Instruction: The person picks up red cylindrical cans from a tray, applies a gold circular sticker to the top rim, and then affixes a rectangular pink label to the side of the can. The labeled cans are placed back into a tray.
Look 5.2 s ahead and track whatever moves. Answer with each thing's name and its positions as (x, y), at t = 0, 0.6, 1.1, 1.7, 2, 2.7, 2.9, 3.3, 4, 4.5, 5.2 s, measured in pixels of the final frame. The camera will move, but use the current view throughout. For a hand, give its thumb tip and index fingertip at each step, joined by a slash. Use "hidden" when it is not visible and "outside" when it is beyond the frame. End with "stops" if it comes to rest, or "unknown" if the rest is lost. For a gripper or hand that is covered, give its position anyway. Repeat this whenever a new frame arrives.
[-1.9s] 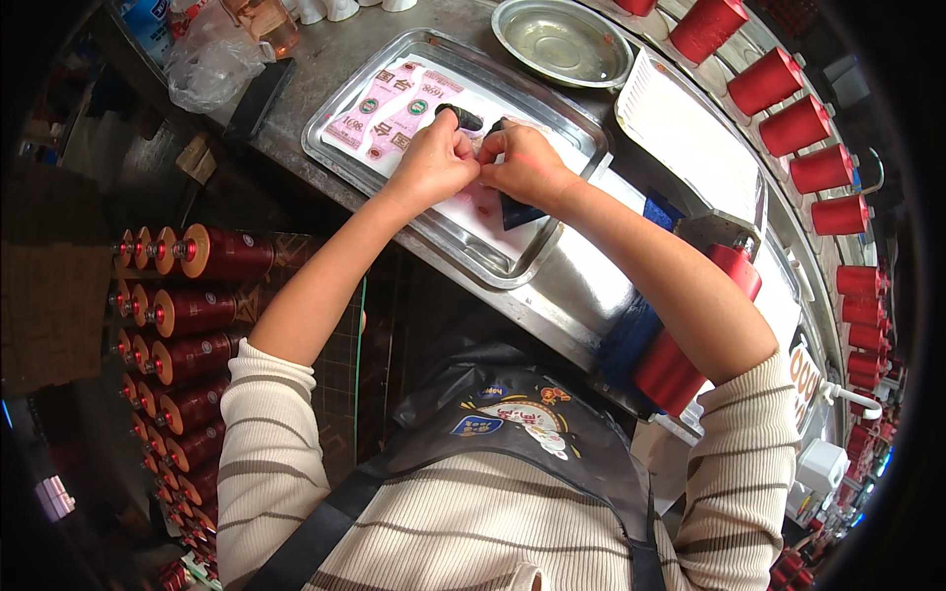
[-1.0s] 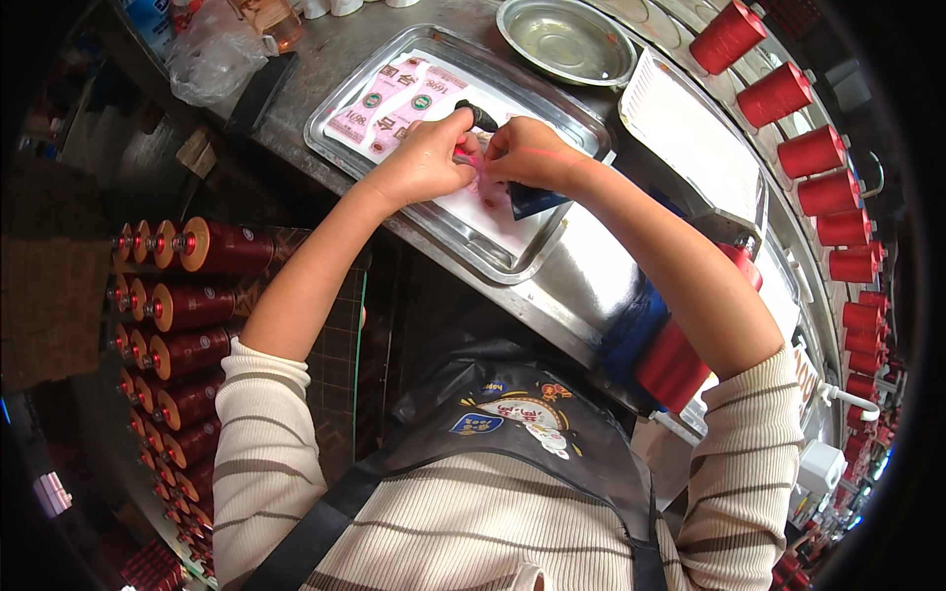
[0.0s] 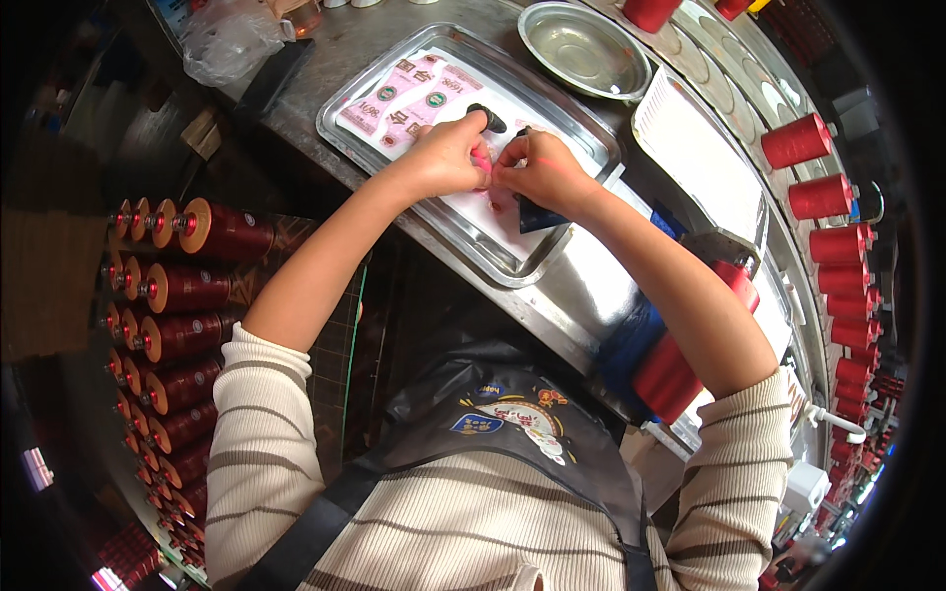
pink translucent decal label: (494, 192) (493, 207) (508, 183) (654, 224) (572, 103) (579, 42) (654, 139) (739, 387) (693, 341) stops
dark blue squeegee card: (538, 213) (529, 223) (580, 219) hidden hidden hidden hidden hidden hidden hidden hidden
red cylindrical bottle: (693, 347) (693, 347) (693, 347) (693, 347) (693, 347) (693, 347) (689, 344) (685, 340) (708, 356) stops
left hand: (480, 178)/(476, 144) (479, 175)/(481, 144) (477, 204)/(487, 153) (645, 198)/(636, 145) (600, 53)/(585, 26) (587, 22)/(578, 8) (645, 116)/(654, 83) (742, 368)/(792, 298) (699, 301)/(725, 222) (625, 410)/(692, 317) (654, 398)/(709, 341)
right hand: (499, 179)/(500, 188) (493, 186)/(492, 179) (524, 166)/(530, 163) (696, 250)/(687, 237) (739, 337)/(735, 320) (697, 393)/(714, 369) (629, 413)/(697, 358) (637, 400)/(703, 349) (649, 395)/(703, 356) (673, 391)/(728, 346) (671, 370)/(724, 318)

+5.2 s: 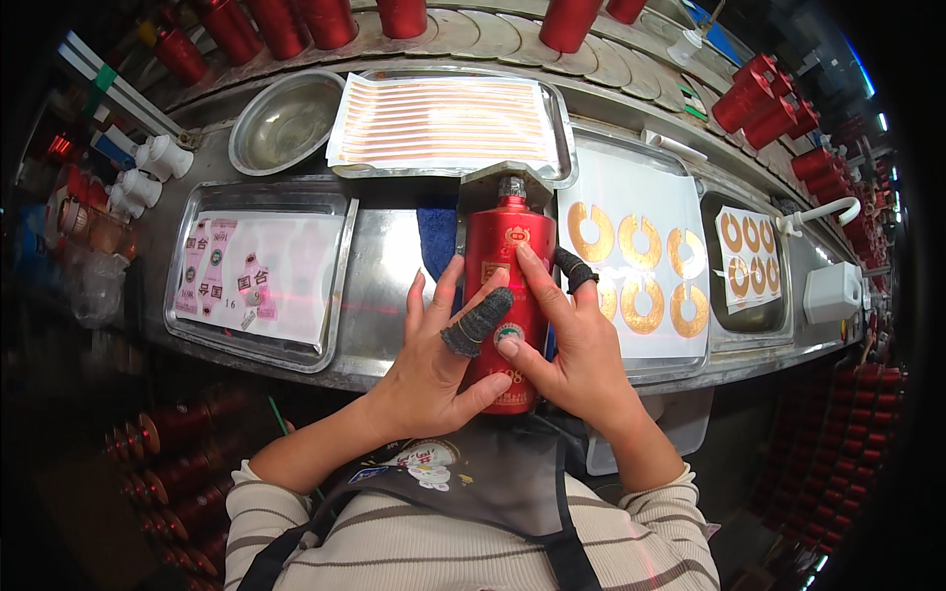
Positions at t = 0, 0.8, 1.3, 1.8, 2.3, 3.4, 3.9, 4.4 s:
left hand: (507, 384)/(511, 291) (494, 372)/(486, 274) (488, 369)/(472, 272) (494, 378)/(477, 282) (494, 372)/(485, 272) (488, 378)/(480, 274) (494, 381)/(488, 279) (497, 385)/(496, 291)
right hand: (506, 344)/(522, 251) (519, 340)/(539, 245) (526, 374)/(533, 289) (524, 381)/(533, 294) (523, 355)/(544, 262) (530, 370)/(547, 264) (517, 342)/(529, 248) (516, 350)/(526, 259)

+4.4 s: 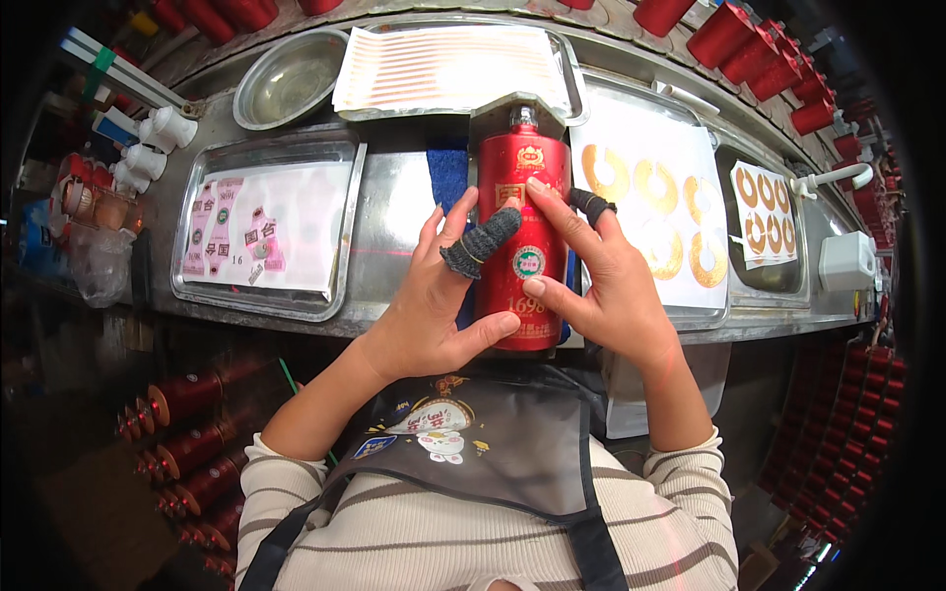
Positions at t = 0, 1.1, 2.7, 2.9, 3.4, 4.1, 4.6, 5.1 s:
dark blue squeegee card: hidden hidden (532, 184) (513, 393) (593, 326) (600, 218) (611, 213) (621, 231)
left hand: (515, 324)/(511, 219) (515, 318)/(501, 199) (501, 296)/(461, 145) (478, 315)/(444, 199) (507, 316)/(460, 226) (500, 302)/(499, 245) (517, 211)/(507, 177) (542, 281)/(546, 234)
right hand: (534, 285)/(541, 187) (530, 291)/(546, 180) (547, 199)/(547, 184) (529, 392)/(526, 384) (581, 311)/(604, 300) (593, 197)/(607, 197) (606, 198)/(619, 198) (617, 207)/(635, 202)

